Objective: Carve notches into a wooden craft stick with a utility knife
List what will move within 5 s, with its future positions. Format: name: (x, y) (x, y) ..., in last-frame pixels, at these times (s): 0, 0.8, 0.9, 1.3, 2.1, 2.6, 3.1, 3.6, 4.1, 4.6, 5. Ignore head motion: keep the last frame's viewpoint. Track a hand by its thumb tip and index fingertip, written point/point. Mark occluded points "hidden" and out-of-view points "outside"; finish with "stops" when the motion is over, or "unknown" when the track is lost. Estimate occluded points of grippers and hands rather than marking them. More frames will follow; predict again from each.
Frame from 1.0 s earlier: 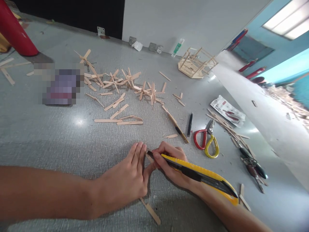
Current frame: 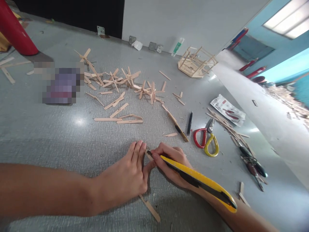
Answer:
large yellow and black utility knife: (192, 176) (196, 169) (197, 171) (200, 170) (213, 170) (197, 166) (194, 165) (196, 175) (201, 168) (198, 171) (203, 170)
notched wooden craft stick: (149, 157) (148, 152) (147, 151) (154, 162) (154, 153) stops
left hand: (143, 171)/(149, 157) (142, 176)/(150, 159) (141, 179)/(148, 160) (148, 200)/(158, 184) (147, 180)/(159, 162) (146, 177)/(161, 157) (151, 182)/(164, 158) (151, 180)/(160, 154) (149, 180)/(161, 156) stops
right hand: (153, 156)/(156, 162) (155, 150)/(161, 161) (156, 150)/(161, 160) (160, 148)/(164, 156) (168, 145)/(171, 158) (159, 146)/(163, 155) (159, 144)/(165, 157) (158, 149)/(166, 159) (161, 146)/(167, 159) (158, 147)/(165, 159) (159, 148)/(168, 161)

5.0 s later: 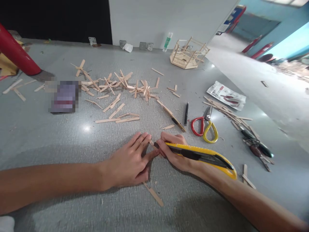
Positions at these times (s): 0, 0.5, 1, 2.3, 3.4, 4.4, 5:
large yellow and black utility knife: (197, 155) (194, 152) (191, 153) (191, 158) (196, 153) (194, 150) (197, 153)
notched wooden craft stick: (154, 146) (154, 146) (153, 146) (151, 145) (181, 168) (176, 180) (150, 148)
left hand: (150, 171)/(158, 148) (150, 170)/(158, 148) (150, 169)/(158, 147) (146, 142)/(148, 140) unknown
right hand: (156, 140)/(166, 151) (156, 138)/(163, 149) (155, 138)/(164, 149) (156, 144)/(159, 149) (166, 131)/(163, 134) (164, 133)/(163, 135) (163, 135)/(165, 139)

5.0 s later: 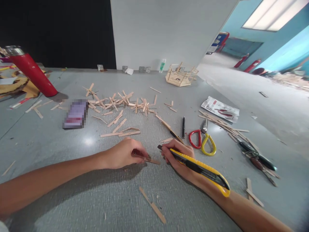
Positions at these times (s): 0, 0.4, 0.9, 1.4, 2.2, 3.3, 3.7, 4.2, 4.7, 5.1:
large yellow and black utility knife: (194, 166) (193, 165) (190, 169) (190, 167) (188, 169) (187, 176) (189, 175) (190, 172) (189, 169) (188, 169)
left hand: (145, 160)/(148, 160) (145, 174)/(146, 162) (143, 179)/(149, 161) (145, 176)/(150, 157) (147, 177)/(149, 157) stops
right hand: (163, 148)/(164, 152) (158, 152)/(163, 160) (154, 156)/(160, 165) (155, 155)/(161, 164) (153, 156)/(160, 164) (153, 157)/(161, 166) (154, 157)/(163, 167) (153, 158)/(163, 167) (152, 155)/(161, 164) (152, 156)/(160, 165)

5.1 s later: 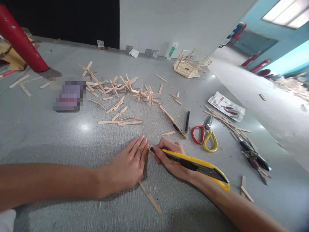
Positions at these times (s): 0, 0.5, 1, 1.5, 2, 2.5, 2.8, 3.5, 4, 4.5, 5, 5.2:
large yellow and black utility knife: (191, 164) (191, 164) (190, 165) (191, 172) (194, 172) (190, 167) (189, 167) (192, 167) (204, 164) (199, 156) (170, 153) (177, 150)
notched wooden craft stick: (152, 153) (152, 153) (152, 153) (152, 154) (151, 154) (151, 153) (151, 153) (151, 154) (153, 149) (185, 159) (148, 154) (143, 151)
left hand: (145, 168)/(148, 146) (146, 169)/(148, 147) (145, 168)/(148, 147) (146, 169)/(149, 146) (146, 169)/(148, 146) (145, 170)/(148, 146) (145, 170)/(148, 146) (145, 169)/(147, 145) (144, 146)/(144, 152) (172, 175)/(160, 165) (143, 153)/(135, 160) (142, 151)/(135, 152)
right hand: (154, 148)/(161, 157) (153, 147)/(161, 157) (153, 148)/(160, 158) (154, 150)/(161, 160) (155, 152)/(163, 161) (154, 149)/(160, 158) (152, 150)/(160, 158) (154, 149)/(162, 159) (165, 147)/(164, 147) (177, 134)/(179, 121) (176, 140)/(165, 120) (168, 143)/(159, 137)

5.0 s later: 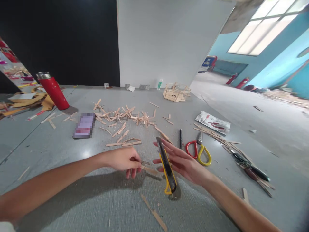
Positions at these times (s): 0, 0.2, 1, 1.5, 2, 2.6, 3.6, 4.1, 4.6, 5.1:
large yellow and black utility knife: (167, 167) (172, 164) (160, 176) (164, 176) (164, 177) (163, 179) (168, 172) (171, 177) (166, 178) (162, 173)
notched wooden craft stick: (148, 169) (145, 168) (147, 168) (147, 169) (147, 169) (147, 170) (156, 160) (159, 166) (147, 168) (146, 167)
left hand: (144, 169)/(138, 175) (144, 168)/(138, 169) (146, 167)/(138, 169) (144, 167)/(138, 169) (144, 166)/(138, 170) (143, 166)/(137, 169) (145, 173)/(156, 169) (148, 178)/(156, 176) (144, 164)/(139, 171) (146, 166)/(138, 171)
right hand: (169, 155)/(159, 139) (163, 158)/(157, 154) (170, 177)/(153, 165) (170, 180)/(152, 167) (172, 180)/(153, 169) (172, 183)/(154, 170) (169, 173)/(168, 157) (172, 178)/(174, 166) (166, 177)/(155, 170) (165, 175)/(149, 163)

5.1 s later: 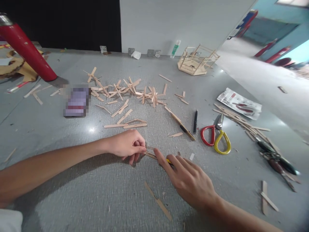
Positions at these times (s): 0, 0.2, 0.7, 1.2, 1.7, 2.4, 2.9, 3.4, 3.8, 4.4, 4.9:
large yellow and black utility knife: (170, 162) (169, 162) (181, 164) (183, 165) (171, 160) (169, 158) (180, 168) (181, 167) (172, 160) (169, 159) (169, 160)

